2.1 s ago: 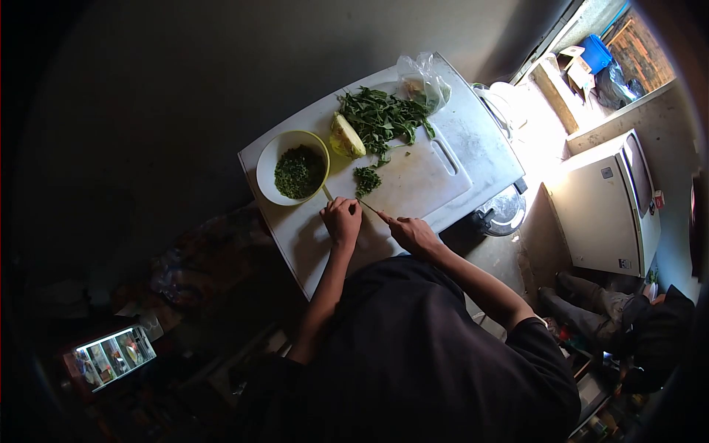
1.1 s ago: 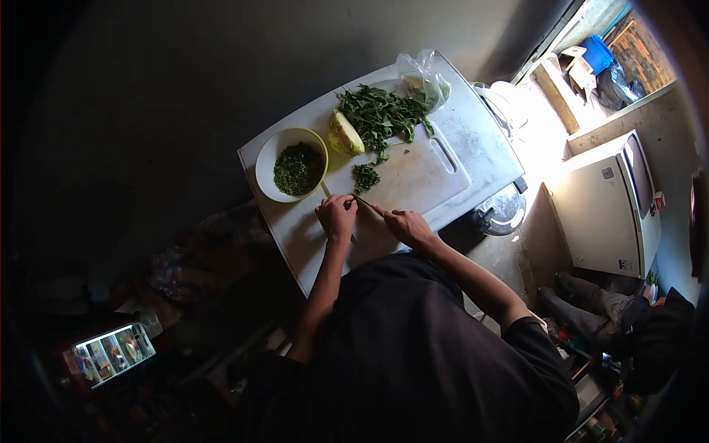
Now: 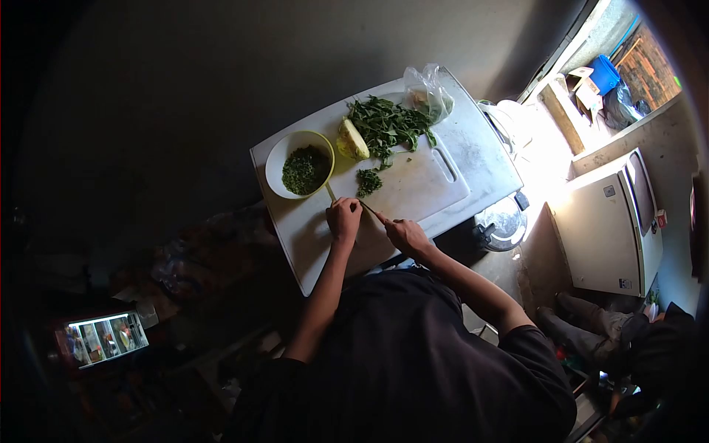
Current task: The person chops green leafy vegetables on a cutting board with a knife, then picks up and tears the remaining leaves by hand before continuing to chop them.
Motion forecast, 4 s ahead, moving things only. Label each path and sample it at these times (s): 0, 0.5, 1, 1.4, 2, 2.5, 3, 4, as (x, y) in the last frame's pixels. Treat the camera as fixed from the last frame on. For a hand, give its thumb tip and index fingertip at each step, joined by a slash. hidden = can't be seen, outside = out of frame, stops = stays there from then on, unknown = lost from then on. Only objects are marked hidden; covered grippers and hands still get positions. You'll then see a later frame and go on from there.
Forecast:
right hand: (390, 227)/(377, 209) (391, 218)/(376, 202) (394, 207)/(376, 194) (394, 207)/(377, 192) (397, 214)/(379, 199) (389, 215)/(375, 200) (397, 210)/(380, 196) (393, 217)/(376, 200)

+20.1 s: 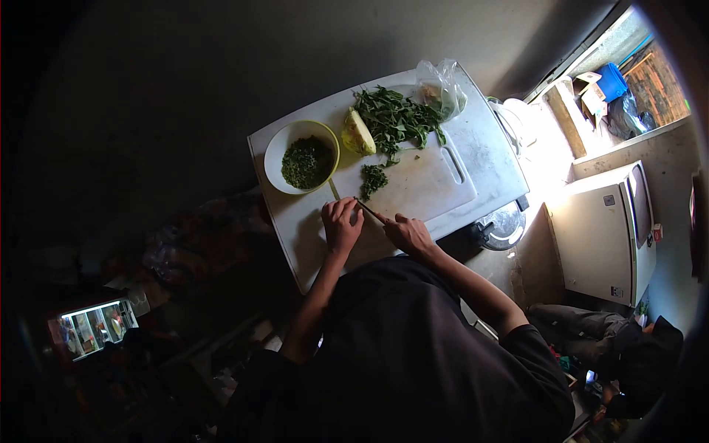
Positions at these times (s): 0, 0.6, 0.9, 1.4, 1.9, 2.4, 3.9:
kitchen knife: (373, 213) (381, 194) (380, 195) (387, 196) (404, 191) (400, 201) (404, 197)
left hand: (358, 208)/(355, 200) (374, 193)/(367, 180) (370, 193)/(365, 181) (372, 198)/(366, 188) (373, 200)/(368, 191) (385, 196)/(379, 189) (391, 148)/(388, 144)
right hand: (390, 226)/(377, 209) (399, 208)/(386, 190) (394, 209)/(385, 192) (395, 209)/(392, 195) (408, 202)/(409, 191) (404, 202)/(403, 192) (395, 147)/(395, 144)

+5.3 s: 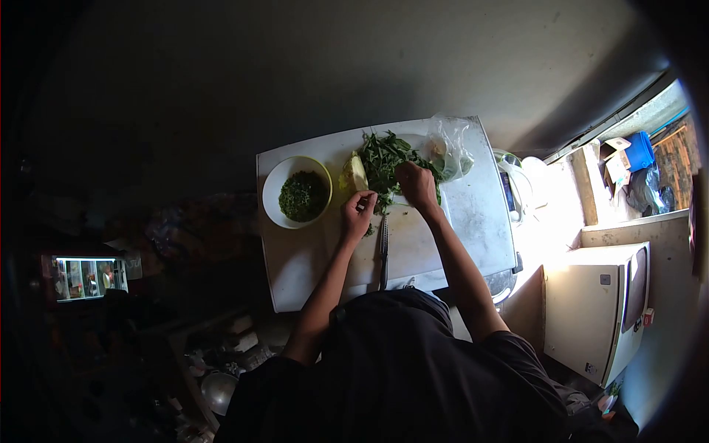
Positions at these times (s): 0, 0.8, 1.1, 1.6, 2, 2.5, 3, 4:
leafy green sprigs: (378, 203) (378, 201) (383, 196) (386, 193) (385, 189) (386, 193) (374, 220) (359, 255)
left hand: (375, 192)/(375, 191) (374, 192)/(372, 191) (381, 184)/(379, 183) (387, 184)/(385, 182) (386, 174)/(384, 172) (383, 181)/(381, 177) (372, 211)/(371, 205) (363, 246)/(364, 244)
right hand: (399, 170)/(399, 168) (399, 167)/(400, 164) (400, 172)/(400, 158) (397, 173)/(399, 156) (404, 167)/(409, 154) (396, 177)/(397, 168) (382, 209)/(383, 198) (369, 247)/(367, 240)

